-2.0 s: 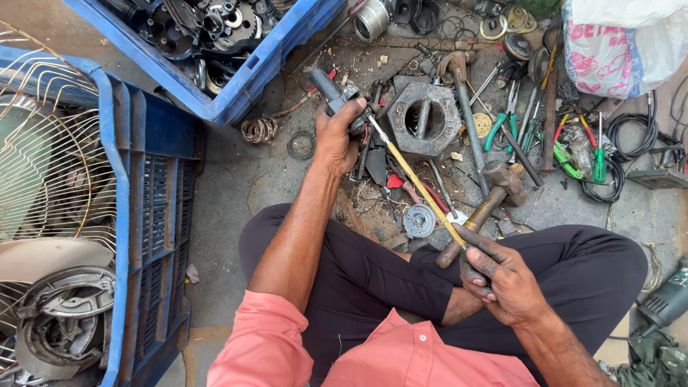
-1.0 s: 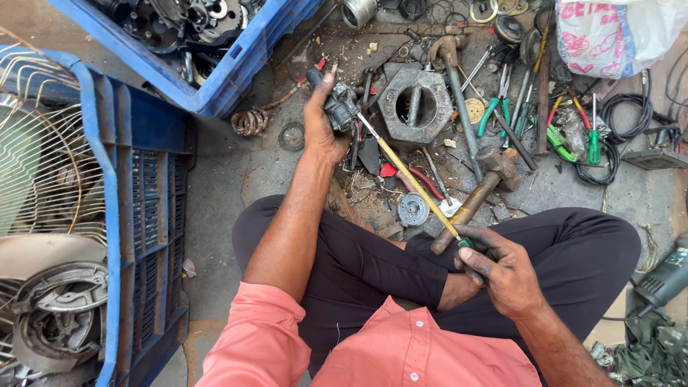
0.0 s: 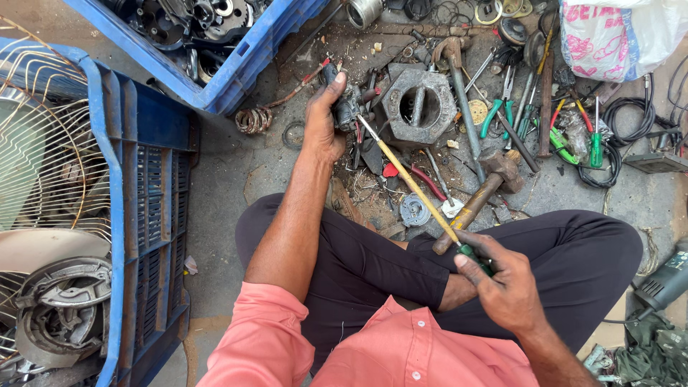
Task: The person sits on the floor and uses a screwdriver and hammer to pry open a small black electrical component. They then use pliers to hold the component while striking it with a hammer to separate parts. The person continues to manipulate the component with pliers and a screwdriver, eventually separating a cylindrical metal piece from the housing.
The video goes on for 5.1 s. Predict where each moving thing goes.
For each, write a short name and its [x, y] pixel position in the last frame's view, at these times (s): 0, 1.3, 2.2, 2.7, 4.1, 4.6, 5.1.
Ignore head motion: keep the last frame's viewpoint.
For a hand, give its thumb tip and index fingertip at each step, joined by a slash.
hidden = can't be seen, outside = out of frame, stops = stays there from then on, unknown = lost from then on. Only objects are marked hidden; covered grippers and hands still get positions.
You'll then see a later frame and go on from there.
small black electrical component with cable: [343, 97] [335, 92] [322, 84] [322, 90] [334, 92] stops
long yellow-shafted screwdriver with green handle: [426, 201] [409, 220] [394, 212] [405, 204] [424, 195] stops
left hand: [340, 74]/[349, 79] [337, 82]/[341, 79] [324, 76]/[324, 69] [326, 75]/[325, 78] [324, 71]/[335, 75] [335, 73]/[336, 68] [334, 74]/[336, 71]
right hand: [460, 259]/[458, 235] [449, 263]/[431, 244] [422, 265]/[412, 237] [438, 251]/[435, 227] [448, 241]/[467, 224] [458, 236]/[446, 241] [465, 236]/[443, 245]

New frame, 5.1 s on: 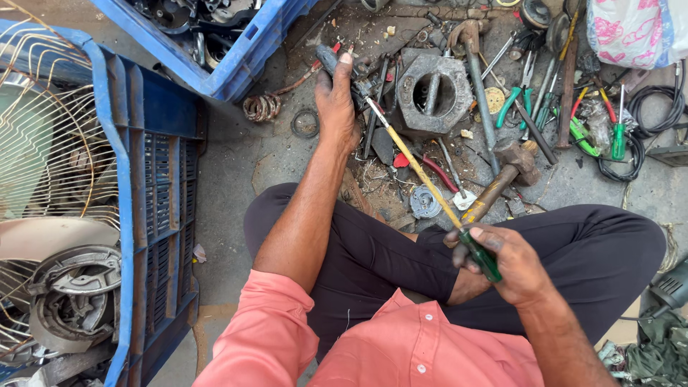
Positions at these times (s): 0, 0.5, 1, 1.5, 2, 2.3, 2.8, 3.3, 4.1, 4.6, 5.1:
small black electrical component with cable: [348, 78] [349, 76] [347, 76] [346, 74] [349, 73] [345, 74] [349, 74] [357, 74] [367, 75] [395, 85] [397, 85]
long yellow-shafted screwdriver with green handle: [433, 190] [438, 178] [436, 187] [437, 181] [437, 178] [437, 179] [438, 178] [443, 183] [465, 174] [485, 117] [456, 104]
left hand: [345, 59]/[346, 56] [345, 58]/[348, 56] [344, 58]/[347, 55] [340, 56]/[344, 52] [345, 57]/[349, 57] [338, 56]/[344, 56] [343, 55]/[347, 53] [351, 57]/[355, 49] [370, 64]/[365, 50] [407, 88]/[395, 60] [416, 94]/[400, 64]
right hand: [476, 231]/[452, 239] [474, 227]/[487, 213] [473, 240]/[469, 231] [484, 230]/[479, 219] [468, 233]/[479, 217] [474, 231]/[484, 211] [471, 228]/[486, 215] [468, 202]/[453, 216] [462, 184]/[481, 184] [451, 127]/[459, 118] [434, 111]/[444, 107]

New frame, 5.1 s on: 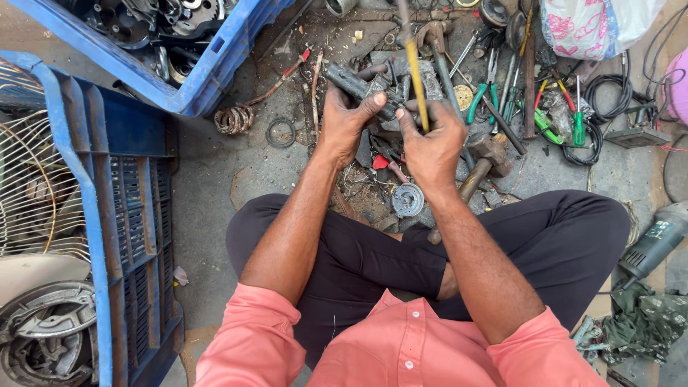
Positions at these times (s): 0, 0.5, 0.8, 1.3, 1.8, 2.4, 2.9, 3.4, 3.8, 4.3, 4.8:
small black electrical component with cable: [363, 91] [341, 91] [350, 98] [353, 97] [337, 82] [330, 81] [336, 82] [323, 79] [313, 76] [319, 88] [338, 71]
long yellow-shafted screwdriver with green handle: [421, 105] [434, 149] [502, 92] [504, 117] [427, 159] [414, 178] [415, 177] [428, 177] [422, 165] [421, 201] [424, 196]
left hand: [382, 98]/[364, 70] [338, 71]/[341, 72] [334, 72]/[353, 76] [335, 73]/[362, 81] [321, 63]/[334, 62] [323, 68]/[326, 61] [326, 68]/[332, 63] [338, 67]/[335, 66] [306, 58]/[314, 60] [292, 68]/[325, 69] [328, 59]/[342, 62]
right hand: [400, 113]/[410, 109] [412, 157]/[415, 154] [476, 91]/[482, 91] [506, 129]/[493, 124] [444, 226]/[450, 206] [445, 226]/[449, 198] [445, 227]/[450, 201] [446, 212]/[449, 189] [437, 199]/[438, 182] [470, 234]/[445, 226] [414, 219]/[395, 221]

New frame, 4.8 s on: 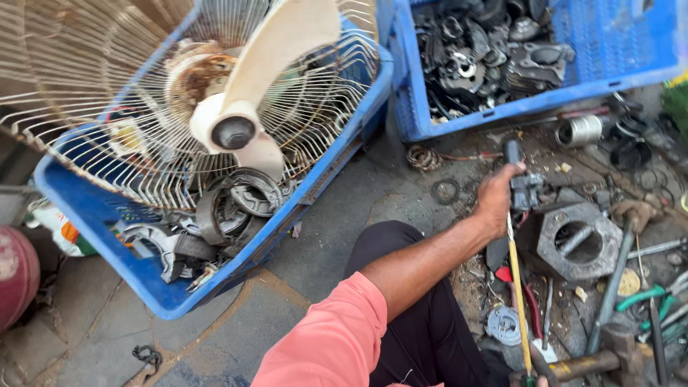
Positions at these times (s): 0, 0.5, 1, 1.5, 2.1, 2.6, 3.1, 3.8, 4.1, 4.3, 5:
small black electrical component with cable: [520, 178] [501, 175] [492, 168] [492, 164] [502, 164] [474, 169] [470, 169] [477, 174] [481, 186] [486, 191] [485, 193]
long yellow-shafted screwdriver with green handle: [522, 320] [511, 312] [510, 306] [520, 302] [526, 294] hidden hidden [561, 349] [572, 359] [574, 357] [593, 370]
left hand: [520, 166]/[527, 175] [497, 160]/[504, 167] [483, 152]/[497, 167] [484, 146]/[495, 157] [493, 148]/[497, 162] [468, 149]/[473, 160] [467, 159]/[472, 166] [469, 170]/[456, 153] [471, 176]/[475, 164] [473, 180]/[485, 175] [476, 187]/[470, 170]
right hand: [500, 331]/[479, 320] [508, 359]/[523, 335] [546, 362]/[513, 356] [550, 365]/[529, 349] [519, 300]/[502, 299] unknown

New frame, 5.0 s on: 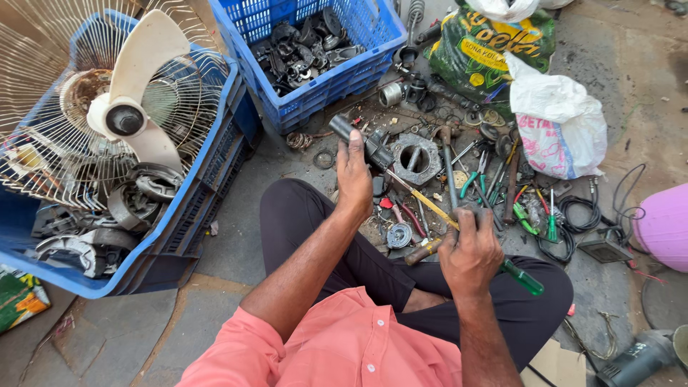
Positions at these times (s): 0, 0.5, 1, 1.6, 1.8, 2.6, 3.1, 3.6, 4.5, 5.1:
small black electrical component with cable: [365, 143] [384, 168] [377, 172] [380, 168] [390, 151] [388, 132] [389, 129] [386, 129] [384, 127] [387, 124]
long yellow-shafted screwdriver with green handle: [461, 231] [431, 212] [414, 216] [499, 217] [501, 225] [421, 217] [421, 213] [416, 211] [406, 215] [407, 217]
left hand: [353, 136]/[353, 133] [377, 159]/[385, 164] [370, 165]/[375, 165] [370, 149]/[388, 160] [378, 139]/[398, 146] [375, 120]/[396, 129] [374, 121]/[395, 129] [377, 119]/[394, 128] stops
right hand: [449, 227]/[456, 210] [414, 197]/[423, 181] [408, 198]/[414, 186] [485, 218]/[492, 212] [492, 225]/[492, 221] [423, 254]/[430, 240] [422, 257]/[434, 243] [423, 252]/[432, 236] [413, 259]/[418, 249] [426, 257]/[415, 250]

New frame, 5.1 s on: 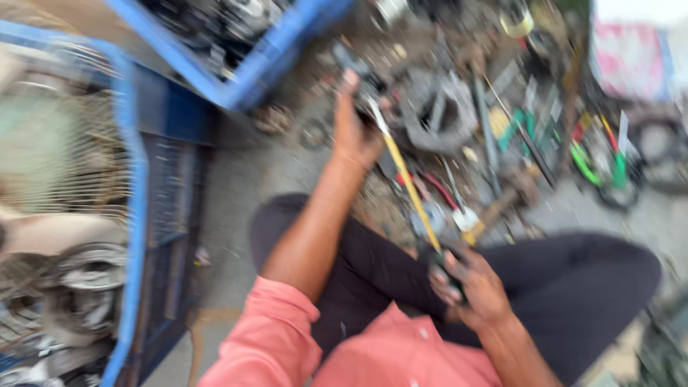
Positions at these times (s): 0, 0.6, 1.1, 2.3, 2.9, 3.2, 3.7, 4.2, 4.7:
small black electrical component with cable: [362, 77] [348, 80] [343, 80] [337, 80] [361, 88] [350, 91] [346, 94] [337, 90] [339, 92]
long yellow-shafted screwdriver with green handle: [416, 202] [427, 198] [416, 200] [414, 203] [430, 210] [416, 213] [407, 223] [395, 223] [404, 219]
left hand: [351, 77]/[371, 82] [366, 80]/[366, 71] [360, 79]/[357, 79] [336, 77]/[352, 77] [342, 85]/[363, 66] [337, 76]/[355, 66] [334, 75]/[351, 69] [326, 74]/[342, 66] [329, 76]/[344, 80]
right hand: [449, 255]/[432, 241] [469, 259]/[455, 240] [450, 252]/[432, 226] [461, 264]/[440, 246] [465, 266]/[462, 246] [445, 271]/[449, 248] [452, 270]/[430, 251] [434, 274]/[413, 252] [420, 268]/[431, 239]

